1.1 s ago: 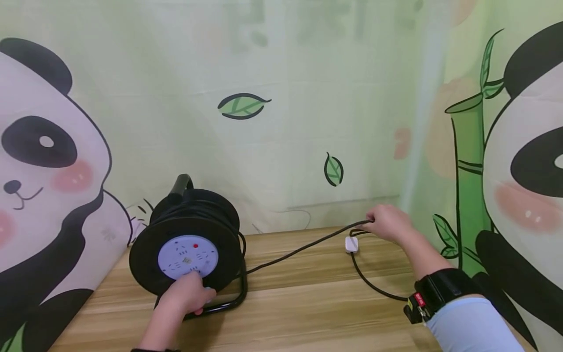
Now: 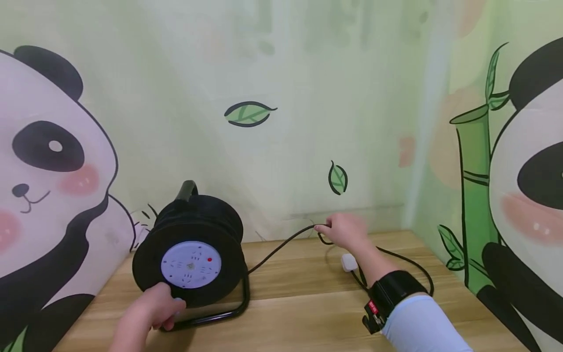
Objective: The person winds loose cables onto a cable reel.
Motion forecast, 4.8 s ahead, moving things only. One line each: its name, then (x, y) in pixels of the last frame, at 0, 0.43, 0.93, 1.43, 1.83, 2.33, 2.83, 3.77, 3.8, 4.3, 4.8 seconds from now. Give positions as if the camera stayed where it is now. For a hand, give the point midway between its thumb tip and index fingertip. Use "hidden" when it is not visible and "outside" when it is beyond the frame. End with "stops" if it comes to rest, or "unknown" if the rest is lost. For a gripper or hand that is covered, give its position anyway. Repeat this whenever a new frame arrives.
black power cord with white plug: (329, 241) (317, 241) (346, 245) (334, 244) (329, 246) (332, 243) (333, 242) (338, 243) (339, 243) (325, 249) (328, 250)
left hand: (182, 303) (166, 298) (154, 284) (155, 261) (157, 248) (154, 250) stops
right hand: (318, 228) (303, 228) (288, 231) (265, 233) (256, 239) (280, 247) (286, 249) (300, 234) (301, 234) (320, 232) (321, 231)

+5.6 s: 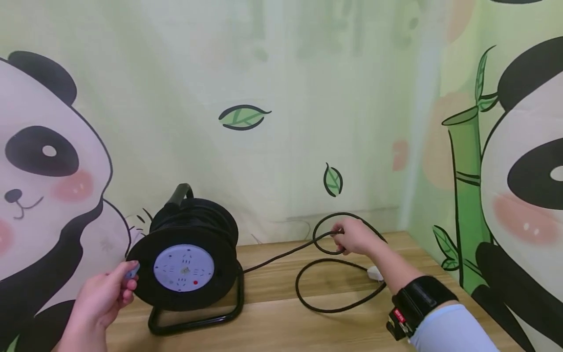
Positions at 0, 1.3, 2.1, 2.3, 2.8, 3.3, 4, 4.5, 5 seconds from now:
black cable reel with blue socket face: (186, 261) (185, 261) (185, 261) (185, 260) (187, 259) (195, 258) stops
black power cord with white plug: (336, 254) (361, 258) (350, 249) (340, 248) (330, 248) (321, 248) (305, 255) (306, 254) (301, 257)
left hand: (147, 259) (147, 259) (152, 251) (157, 245) (167, 239) (195, 239) (237, 245) (246, 263) (244, 274)
right hand: (326, 233) (350, 219) (337, 221) (328, 222) (313, 223) (302, 220) (280, 240) (274, 241) (275, 242)

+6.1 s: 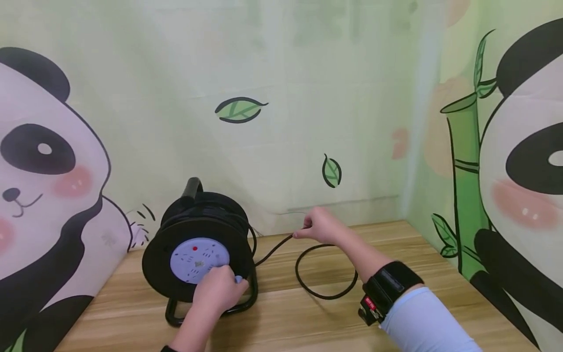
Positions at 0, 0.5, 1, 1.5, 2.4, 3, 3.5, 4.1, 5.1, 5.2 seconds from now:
black power cord with white plug: (317, 246) (349, 219) (357, 215) (359, 209) (335, 213) (321, 213) (313, 209) (293, 214) (310, 234) (310, 234)
left hand: (239, 279) (228, 286) (222, 289) (214, 289) (189, 297) (174, 293) (165, 284) (160, 270) (170, 235) (170, 234)
right hand: (299, 231) (345, 216) (356, 211) (359, 210) (335, 213) (318, 212) (304, 213) (286, 216) (261, 238) (261, 239)

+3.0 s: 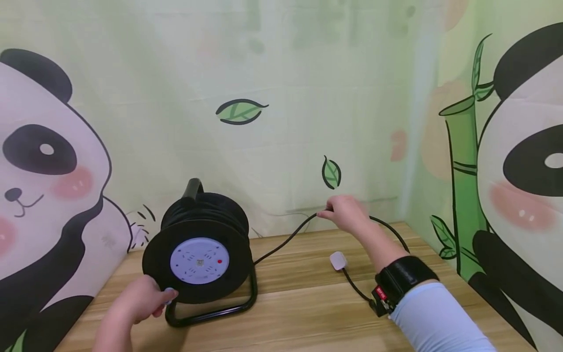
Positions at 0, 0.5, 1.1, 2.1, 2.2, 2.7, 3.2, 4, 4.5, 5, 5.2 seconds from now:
black power cord with white plug: (320, 214) (312, 210) (292, 215) (310, 235) (309, 235) (292, 235) (340, 207) (347, 211) (337, 216) (316, 218) (311, 219)
left hand: (174, 293) (166, 284) (160, 270) (170, 235) (170, 235) (169, 235) (170, 235) (172, 234) (192, 230) (217, 232) (226, 236)
right hand: (318, 213) (303, 214) (285, 217) (261, 238) (261, 239) (286, 235) (342, 207) (356, 210) (343, 215) (317, 220) (308, 223)

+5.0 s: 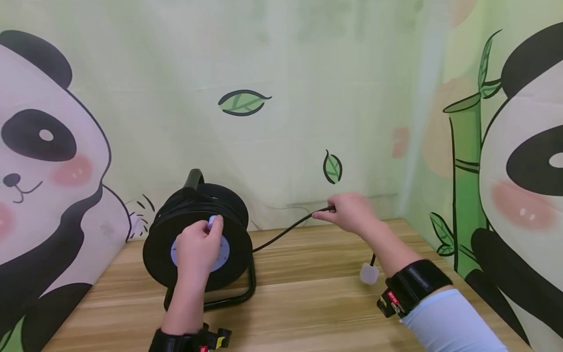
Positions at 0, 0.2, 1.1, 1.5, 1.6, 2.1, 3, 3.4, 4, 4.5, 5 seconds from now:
black power cord with white plug: (317, 212) (312, 214) (273, 233) (265, 238) (265, 238) (278, 237) (313, 222) (317, 223) (300, 232) (278, 241) (271, 251)
left hand: (218, 225) (227, 228) (243, 255) (244, 261) (244, 261) (243, 262) (242, 264) (242, 264) (229, 272) (196, 285) (177, 284)
right hand: (318, 215) (309, 218) (271, 235) (265, 240) (265, 241) (283, 234) (323, 219) (334, 217) (318, 227) (285, 239) (274, 248)

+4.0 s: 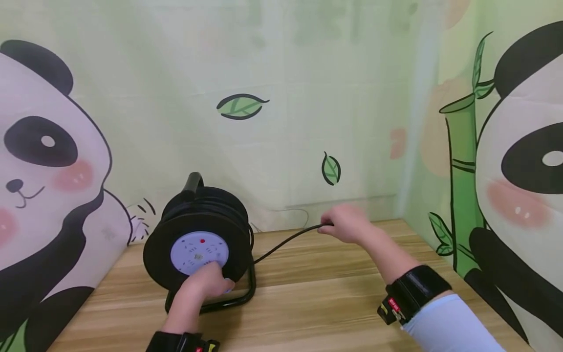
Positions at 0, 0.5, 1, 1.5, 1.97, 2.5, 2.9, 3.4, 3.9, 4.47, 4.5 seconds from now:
black power cord with white plug: (299, 233) (277, 242) (270, 252) (261, 255) (254, 262) (248, 272) (235, 284) (230, 287) (221, 293) (201, 296) (198, 296)
left hand: (229, 273) (196, 287) (177, 286) (164, 276) (159, 262) (165, 250) (165, 249) (167, 243) (176, 234) (189, 230) (190, 230)
right hand: (316, 228) (284, 241) (273, 250) (259, 250) (251, 261) (251, 267) (252, 261) (273, 240) (311, 248) (333, 258) (333, 258)

